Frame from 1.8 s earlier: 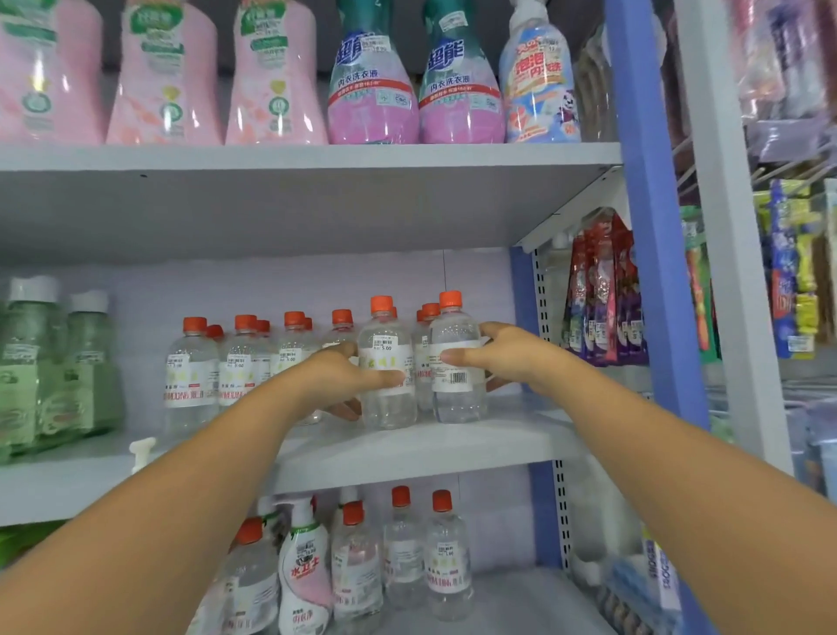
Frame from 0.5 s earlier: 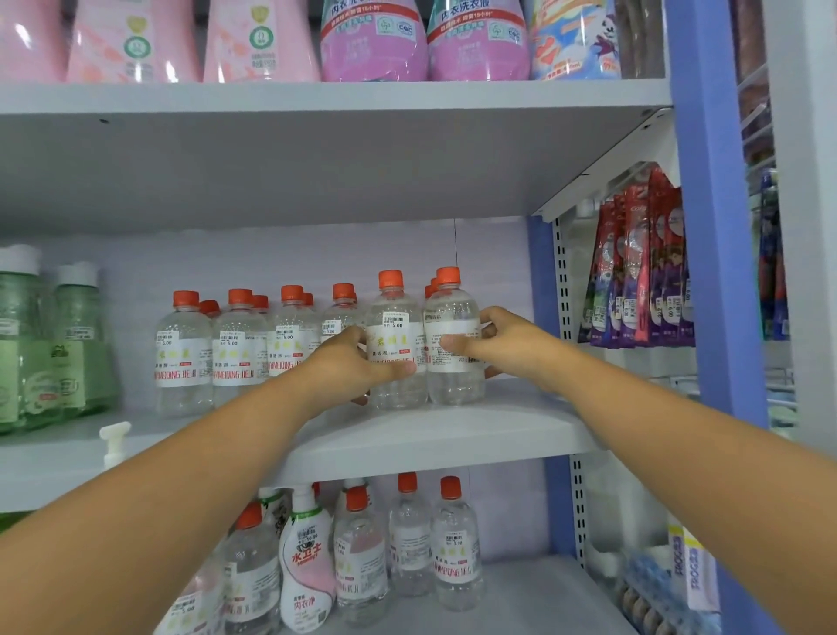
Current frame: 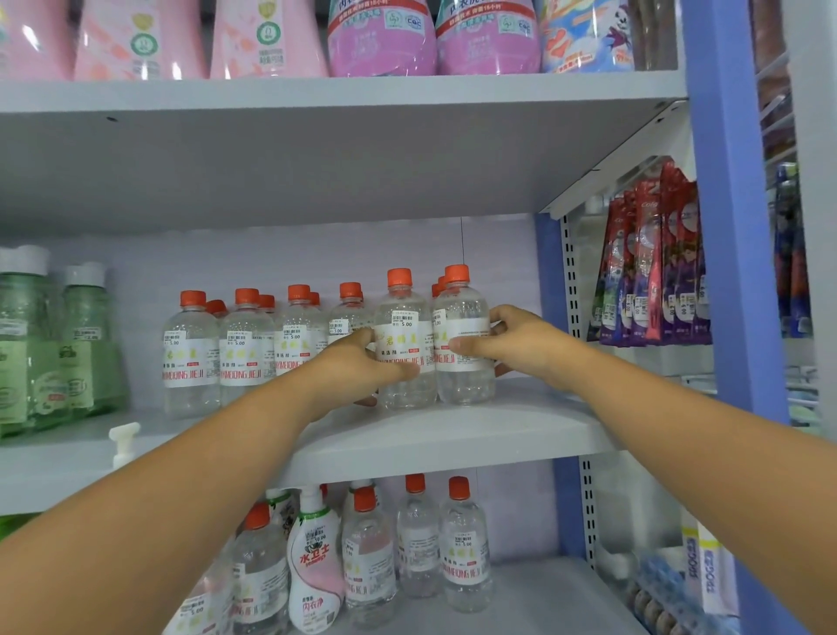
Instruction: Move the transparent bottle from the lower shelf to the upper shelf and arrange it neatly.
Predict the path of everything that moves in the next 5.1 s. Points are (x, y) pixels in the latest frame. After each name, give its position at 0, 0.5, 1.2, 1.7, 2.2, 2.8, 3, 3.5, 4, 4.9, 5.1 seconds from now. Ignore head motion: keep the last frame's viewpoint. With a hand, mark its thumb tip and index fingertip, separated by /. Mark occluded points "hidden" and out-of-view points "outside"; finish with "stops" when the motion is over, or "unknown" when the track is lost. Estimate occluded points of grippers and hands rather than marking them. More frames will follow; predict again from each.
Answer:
clear bottle with orange cap: (203, 602) (203, 602) (203, 602) (203, 602) (203, 602) (203, 602) (188, 602) (210, 616) outside outside outside
clear bottle with orange cap: (464, 547) (464, 547) (464, 547) (464, 547) (464, 547) (464, 547) (462, 542) (412, 595) outside (103, 400) (232, 329)
left hand: (417, 362)/(397, 338) (417, 365)/(392, 341) (417, 367)/(394, 347) (416, 367)/(393, 346) (419, 356)/(374, 326) (220, 596)/(179, 578) (230, 604)/(161, 581) (247, 614)/(192, 569) outside/(172, 590) outside (56, 269)/(71, 264)
right hand: (451, 345)/(470, 326) (458, 350)/(470, 331) (455, 364)/(468, 337) (458, 363)/(464, 342) (458, 362)/(472, 337) (456, 556)/(478, 521) (438, 562)/(467, 525) (390, 622)/(399, 586) outside/(326, 565) (71, 353)/(147, 304) (191, 288)/(253, 270)

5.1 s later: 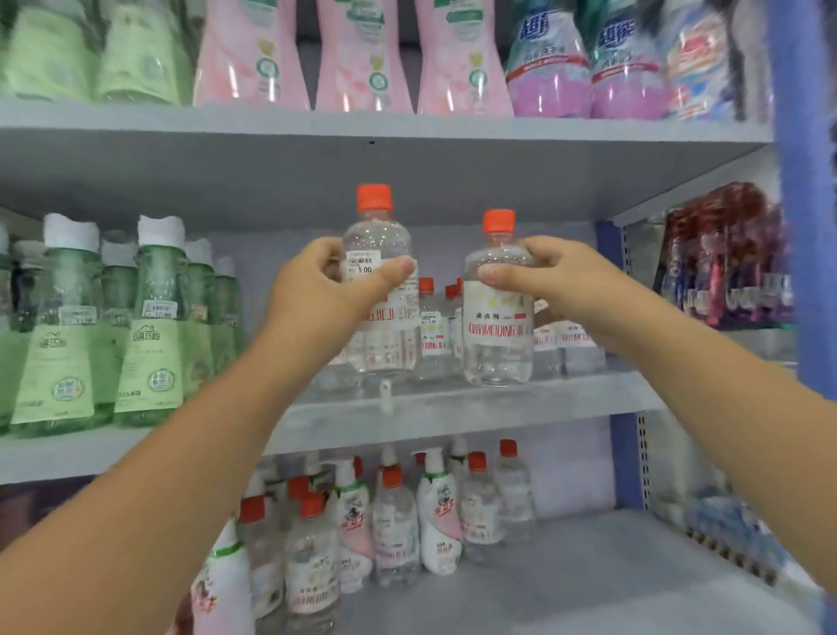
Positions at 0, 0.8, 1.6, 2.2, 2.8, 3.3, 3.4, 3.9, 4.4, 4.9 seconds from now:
clear bottle with orange cap: (379, 288) (430, 334) stops
clear bottle with orange cap: (498, 305) (481, 331) stops
left hand: (413, 259)/(377, 255) (450, 322)/(419, 312) (436, 341)/(424, 306) (449, 344)/(422, 320) (455, 344)/(420, 318) (461, 343)/(425, 317) (457, 345)/(426, 316) (441, 353)/(429, 329) (446, 349)/(433, 325) (447, 343)/(429, 325)
right hand: (481, 274)/(485, 263) (462, 314)/(486, 287) (480, 248)/(488, 246) (468, 278)/(470, 281) (518, 236)/(518, 224) (571, 335)/(573, 316) (572, 334)/(573, 318) (570, 338)/(572, 320) (569, 320)/(575, 295) (503, 272)/(512, 279)

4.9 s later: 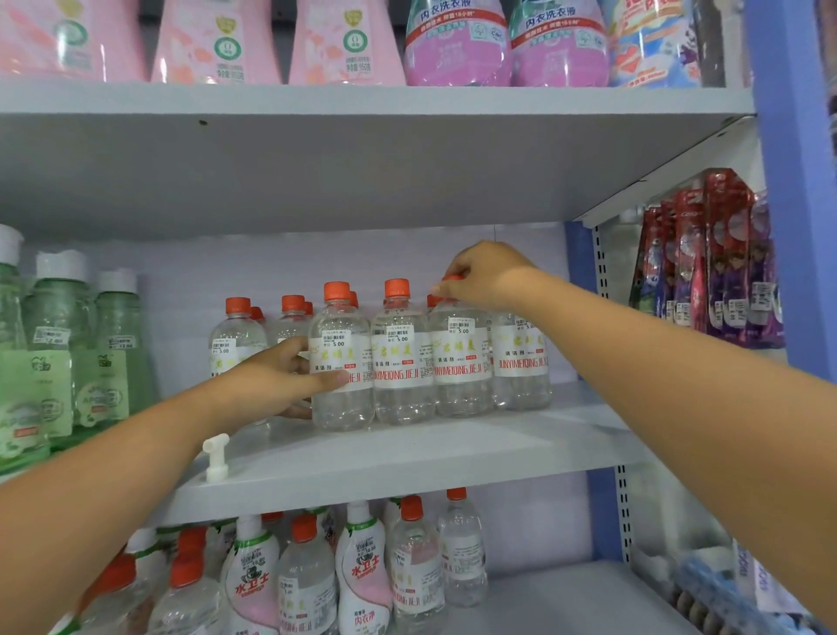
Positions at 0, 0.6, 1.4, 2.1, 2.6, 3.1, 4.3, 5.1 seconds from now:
clear bottle with orange cap: (519, 348) (519, 348) (517, 345) (517, 345) (514, 329) stops
clear bottle with orange cap: (187, 606) (187, 606) (187, 606) (187, 606) (187, 606) (194, 625) outside (199, 372)
clear bottle with orange cap: (416, 567) (416, 567) (416, 567) (416, 567) (416, 567) (410, 565) (156, 366) (269, 368)
left hand: (348, 374)/(336, 349) (346, 375)/(338, 350) (348, 387)/(339, 357) (347, 387)/(334, 360) (123, 606)/(119, 591) outside/(154, 600) outside (190, 386)/(180, 335)
right hand: (430, 284)/(445, 292) (438, 285)/(441, 277) (505, 369)/(523, 339) (501, 369)/(521, 338) (472, 540)/(463, 499) (378, 571)/(413, 528) (79, 386)/(167, 292) (213, 367)/(282, 311)

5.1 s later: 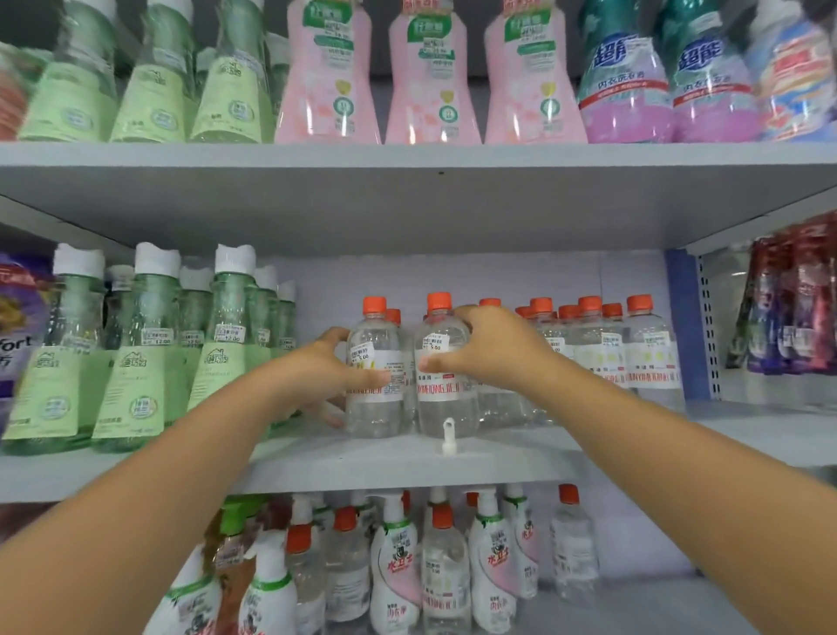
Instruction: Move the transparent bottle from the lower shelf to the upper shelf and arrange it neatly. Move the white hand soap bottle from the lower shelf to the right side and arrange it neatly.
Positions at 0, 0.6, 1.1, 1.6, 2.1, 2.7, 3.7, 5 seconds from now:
clear bottle with orange cap: (303, 587) (303, 587) (303, 587) (303, 587) (303, 587) (303, 587) (300, 593) outside
clear bottle with orange cap: (445, 573) (445, 573) (445, 573) (445, 573) (445, 573) (445, 573) (444, 575) outside
white pump soap bottle: (268, 600) (268, 600) (268, 600) (268, 600) (268, 600) (269, 614) (399, 620) (399, 620)
left hand: (391, 380)/(362, 339) (403, 378)/(377, 357) (401, 395)/(378, 366) (410, 393)/(371, 364) (406, 384)/(377, 353) outside/(254, 586) (335, 604)/(301, 579) outside
right hand: (416, 366)/(447, 322) (425, 362)/(437, 296) (425, 311)/(438, 319) (427, 311)/(433, 316) (432, 313)/(441, 306) (501, 578)/(496, 563) (428, 514)/(443, 530) outside

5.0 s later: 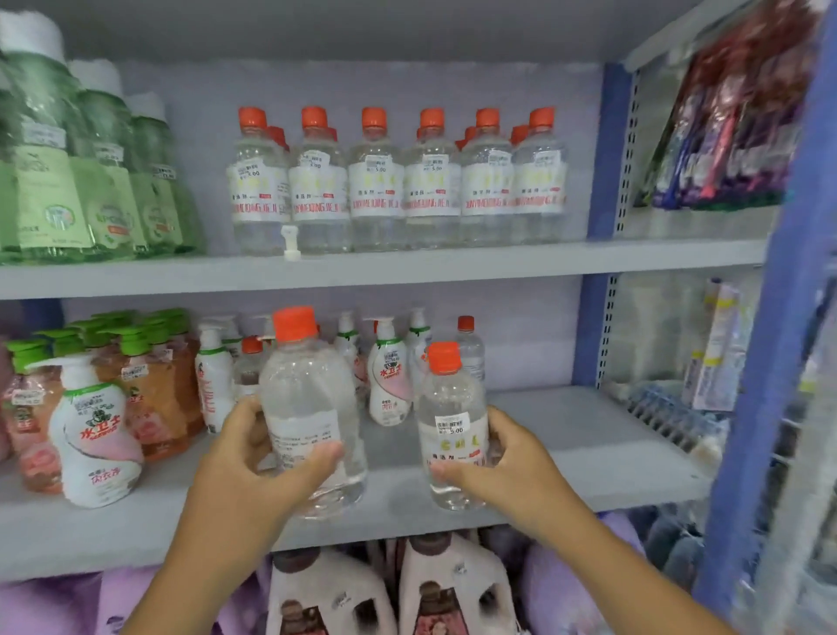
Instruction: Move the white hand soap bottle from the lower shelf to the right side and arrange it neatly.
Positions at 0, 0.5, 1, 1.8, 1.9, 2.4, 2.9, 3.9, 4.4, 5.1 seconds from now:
clear bottle with orange cap: (311, 416) (535, 128) (513, 175) (508, 182) (508, 180) (507, 183) (504, 184) (507, 181) (508, 181) (514, 166)
clear bottle with orange cap: (452, 429) (716, 100) (598, 168) (576, 176) (576, 175) (584, 173) (583, 174) (575, 176) (578, 175) (581, 171)
left hand: (343, 456)/(306, 401) (596, 147)/(522, 122) (563, 176)/(503, 170) (547, 204)/(493, 185) (549, 203)/(496, 186) (531, 196)/(497, 182) (526, 206)/(493, 183) (537, 200)/(501, 179) (543, 201)/(503, 172) (395, 374)/(376, 366)
right hand: (434, 475)/(448, 421) (667, 154)/(673, 107) (569, 187)/(588, 170) (564, 210)/(563, 188) (563, 207)/(563, 185) (566, 202)/(581, 179) (569, 197)/(581, 178) (566, 208)/(562, 191) (566, 205)/(575, 191) (532, 347)/(546, 327)

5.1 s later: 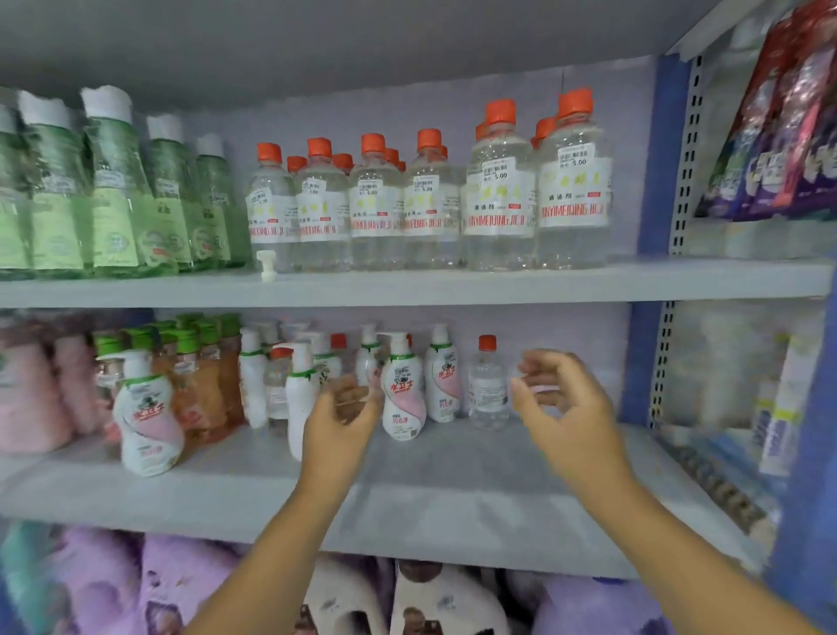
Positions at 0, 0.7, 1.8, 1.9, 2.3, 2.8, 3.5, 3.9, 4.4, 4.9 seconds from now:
clear bottle with orange cap: hidden (399, 375) (410, 411) (407, 418) (399, 433) (303, 441) (288, 159) (322, 197) (346, 200) (355, 201)
clear bottle with orange cap: (488, 384) (484, 380) (482, 395) (482, 406) (482, 442) (460, 446) (390, 189) (401, 198) (422, 202) (432, 204)
white pump soap bottle: (403, 390) (362, 382) (346, 393) stops
left hand: (379, 393)/(362, 383) (376, 395)/(344, 370) (414, 357)/(410, 349) (414, 367)/(407, 357) (427, 469)/(393, 413) (353, 497)/(294, 401) (347, 179)/(298, 157) (368, 223)/(321, 195) (394, 223)/(367, 232) (394, 214)/(357, 206)
right hand: (508, 379)/(521, 359) (467, 399)/(483, 388) (465, 410)/(481, 394) (463, 426)/(479, 410) (461, 472)/(487, 433) (435, 484)/(459, 422) (351, 198)/(402, 166) (382, 220)/(421, 147) (409, 133)/(450, 106) (408, 129)/(434, 135)

